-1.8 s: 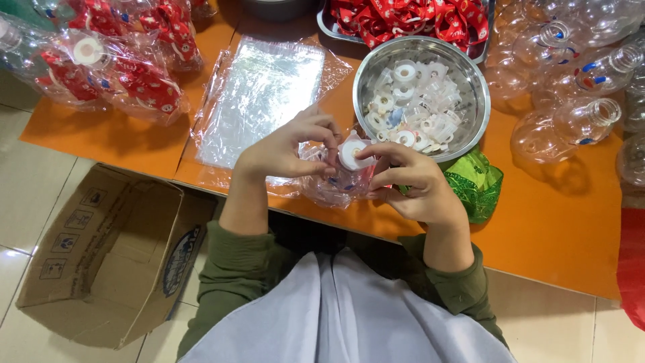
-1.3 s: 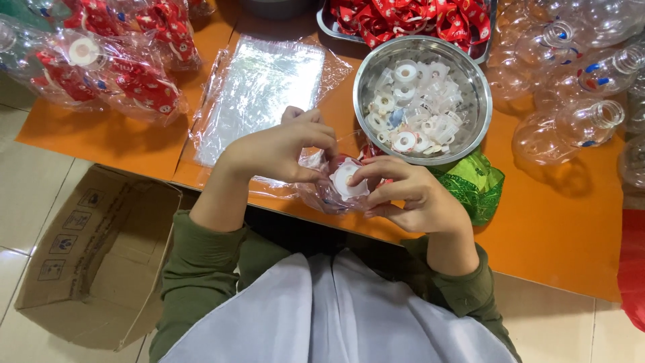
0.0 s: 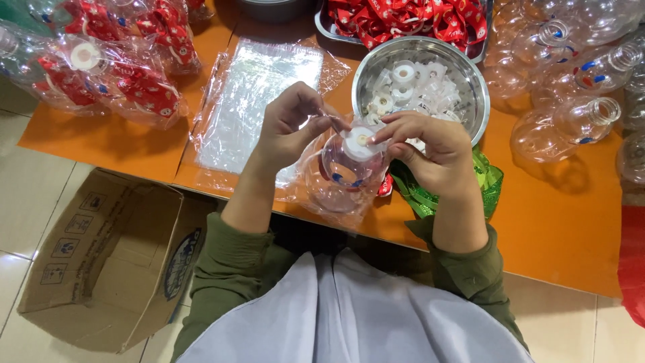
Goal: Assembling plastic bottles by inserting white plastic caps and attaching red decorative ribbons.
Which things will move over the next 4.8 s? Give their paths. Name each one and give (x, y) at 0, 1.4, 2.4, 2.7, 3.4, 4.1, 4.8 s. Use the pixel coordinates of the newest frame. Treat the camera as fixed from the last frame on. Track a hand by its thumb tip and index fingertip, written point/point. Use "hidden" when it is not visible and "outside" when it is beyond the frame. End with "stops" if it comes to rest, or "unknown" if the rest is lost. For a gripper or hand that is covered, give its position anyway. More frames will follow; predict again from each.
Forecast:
clear plastic bag: (338, 173) (328, 178) (328, 172) (330, 168) (333, 166) (336, 168) (345, 161)
left hand: (333, 123)/(325, 114) (321, 156)/(321, 142) (324, 129)/(318, 129) (324, 121)/(320, 125) (342, 132)/(343, 127) (348, 135)/(342, 131) (360, 109)/(364, 106)
right hand: (387, 145)/(391, 150) (364, 157)/(358, 131) (367, 148)/(362, 146) (368, 126)/(365, 113) (346, 195)/(335, 139) (371, 200)/(331, 150) (370, 173)/(354, 140)

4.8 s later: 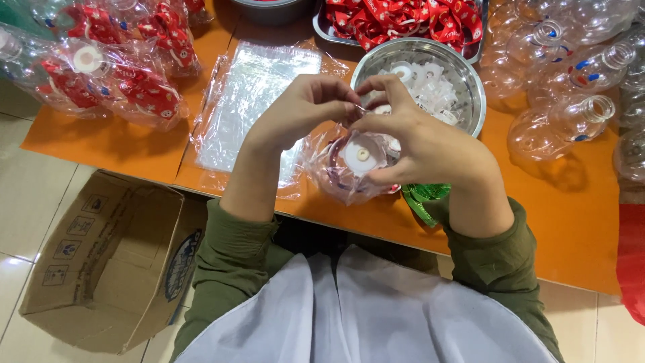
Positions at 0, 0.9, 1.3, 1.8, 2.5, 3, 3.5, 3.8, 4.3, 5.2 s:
clear bottle with white cap: (351, 164) (350, 128) (345, 124) (360, 118) (338, 144) (334, 146) (332, 146) (337, 149) stops
clear plastic bag: (343, 161) (355, 119) (349, 121) (360, 114) (338, 144) stops
left hand: (356, 110)/(361, 108) (308, 171)/(306, 113) (322, 159)/(321, 123) (306, 172)/(275, 117) (340, 159)/(319, 130) (313, 128)/(317, 117) (346, 181)/(305, 110) (290, 158)/(299, 113) (294, 142)/(296, 124) (302, 140)/(303, 129)
right hand: (367, 173)/(351, 141) (401, 124)/(401, 83) (378, 133)/(386, 92) (387, 117)/(402, 82) (348, 150)/(331, 108) (401, 146)/(383, 102) (392, 130)/(395, 97) (389, 167)/(403, 121) (371, 176)/(395, 175) (374, 185)/(384, 181)

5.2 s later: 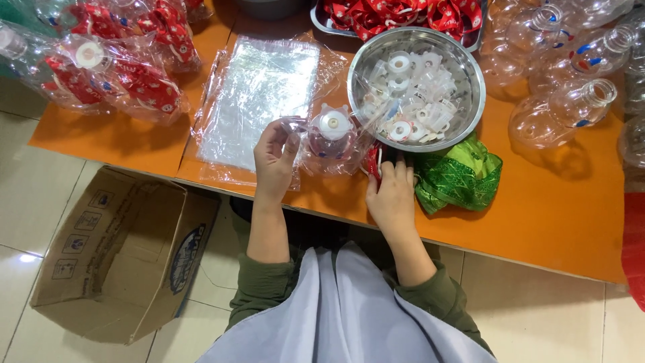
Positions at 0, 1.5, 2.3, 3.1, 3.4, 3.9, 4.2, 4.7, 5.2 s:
clear bottle with white cap: (332, 139) (332, 139) (332, 139) (332, 139) (331, 142) (331, 148) (332, 153) (332, 160) (327, 144)
clear plastic bag: (332, 139) (333, 141) (333, 141) (333, 141) (339, 150) (351, 168) (353, 166) (347, 161) (344, 152)
folded red patterned ribbon: (374, 163) (398, 164) (378, 175) (439, 95) (357, 73) (348, 122) (353, 126) (357, 148) (357, 148)
left hand: (297, 133)/(298, 122) (385, 190)/(370, 166) (376, 176)/(368, 166) (330, 172)/(308, 156) (346, 137)/(337, 115) (356, 147)/(344, 149) (350, 137)/(347, 147) (356, 136)/(350, 143) (349, 132)/(345, 109)
right hand: (372, 178)/(382, 174) (400, 175)/(409, 178) (384, 199)/(385, 160) (456, 117)/(467, 102) (388, 73)/(374, 26) (361, 136)/(356, 137) (366, 133)/(373, 134) (354, 85)/(351, 104) (388, 142)/(390, 132)

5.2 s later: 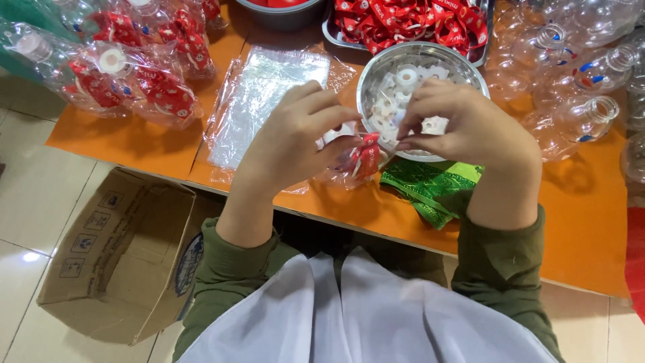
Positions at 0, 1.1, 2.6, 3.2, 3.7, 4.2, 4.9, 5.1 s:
clear bottle with white cap: (339, 151) (339, 153) (339, 158) (343, 168) (345, 173) stops
clear plastic bag: (353, 159) (348, 153) (347, 158) (352, 169) (354, 172) stops
folded red patterned ribbon: (367, 155) (367, 155) (374, 158) (373, 172) (376, 177) (377, 182) stops
left hand: (361, 140)/(357, 118) (304, 118)/(294, 116) (312, 126)/(326, 129) (308, 137)/(328, 143) (303, 139)/(319, 145) (306, 142)/(314, 143) (305, 138)/(317, 140) (317, 141)/(323, 147)
right hand: (398, 151)/(400, 141) (417, 146)/(406, 141) (397, 137)/(391, 125) (387, 149)/(386, 150) (399, 150)/(396, 151) (429, 151)/(408, 148) (424, 149)/(411, 149) (420, 145)/(405, 151)

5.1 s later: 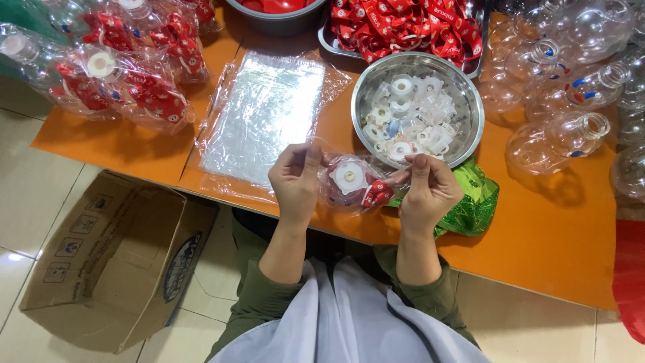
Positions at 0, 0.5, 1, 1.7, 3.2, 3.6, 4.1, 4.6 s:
folded red patterned ribbon: (377, 193) (376, 193) (378, 191) (375, 191) (377, 184) (375, 182) (362, 187) (362, 197)
left hand: (316, 146)/(322, 152) (315, 145)/(309, 161) (310, 152)/(326, 144) (301, 159)/(321, 157) (319, 168)/(318, 157) (341, 203)/(347, 141) (323, 166)/(349, 159) (325, 159)/(336, 179)
right hand: (420, 153)/(404, 159) (415, 144)/(407, 149) (411, 146)/(425, 133) (416, 148)/(409, 142) (401, 170)/(404, 161) (389, 198)/(391, 130) (367, 162)/(366, 155) (374, 166)/(376, 147)

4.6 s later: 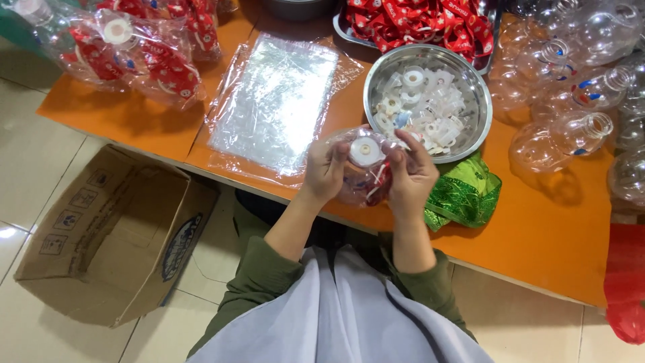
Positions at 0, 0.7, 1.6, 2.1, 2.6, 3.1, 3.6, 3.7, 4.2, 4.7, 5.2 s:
clear bottle with white cap: (359, 163) (101, 200) (138, 189) (133, 183) (138, 186) stops
clear plastic bag: (360, 164) (105, 199) (139, 189) (134, 183) (138, 186) stops
folded red patterned ribbon: (378, 183) (148, 209) (150, 203) (153, 196) (156, 199) (153, 206) (153, 206) (153, 206) (153, 206) (153, 206) hidden
left hand: (352, 138)/(357, 161) (54, 177)/(71, 173) (122, 174)/(122, 172) (106, 188)/(141, 195) (113, 185)/(142, 197) (152, 169)/(141, 160) (388, 138)/(401, 133) (424, 128)/(433, 122) (502, 93)/(500, 88) (532, 84)/(527, 84) (566, 47)/(569, 12)
right hand: (392, 152)/(393, 135) (132, 179)/(145, 169) (162, 203)/(162, 198) (159, 197)/(160, 196) (163, 200)/(167, 197) (179, 197)/(174, 188) (419, 143)/(416, 133) (459, 134)/(458, 122) (525, 96)/(527, 86) (571, 85)/(570, 81) (625, 57)/(615, 50)

